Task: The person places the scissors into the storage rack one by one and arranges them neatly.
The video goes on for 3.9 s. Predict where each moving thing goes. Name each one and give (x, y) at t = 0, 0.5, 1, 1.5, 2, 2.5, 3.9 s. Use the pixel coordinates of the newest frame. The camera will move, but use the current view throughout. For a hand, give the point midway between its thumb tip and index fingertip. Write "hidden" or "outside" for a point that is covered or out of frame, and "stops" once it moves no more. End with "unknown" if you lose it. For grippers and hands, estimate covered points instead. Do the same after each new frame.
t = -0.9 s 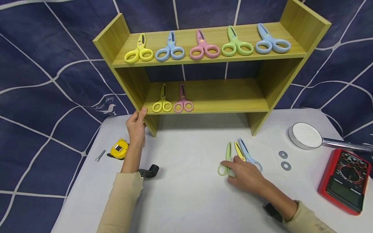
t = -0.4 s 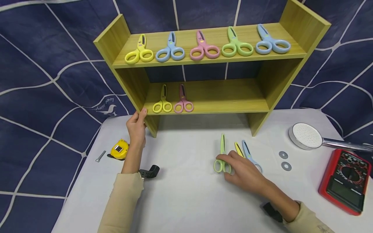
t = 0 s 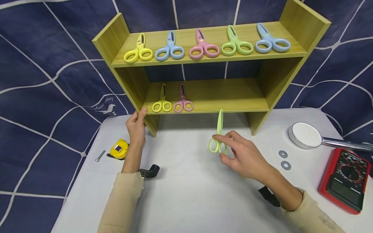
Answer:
green scissors: (219, 135) (212, 119) (202, 100) stops
blue scissors: (248, 154) (248, 154) (248, 154) (248, 154) (248, 154) (249, 158) (235, 137)
right hand: (217, 148) (213, 124) (206, 102) (206, 102) (232, 145) (253, 168) (246, 150)

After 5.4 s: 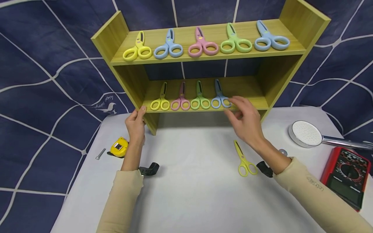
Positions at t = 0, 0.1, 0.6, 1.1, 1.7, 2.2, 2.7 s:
yellow scissors: (243, 160) (243, 160) (243, 160) (243, 160) (242, 158) (240, 149) (252, 119)
right hand: (226, 107) (228, 115) (243, 159) (248, 172) (247, 165) (250, 153) (263, 129)

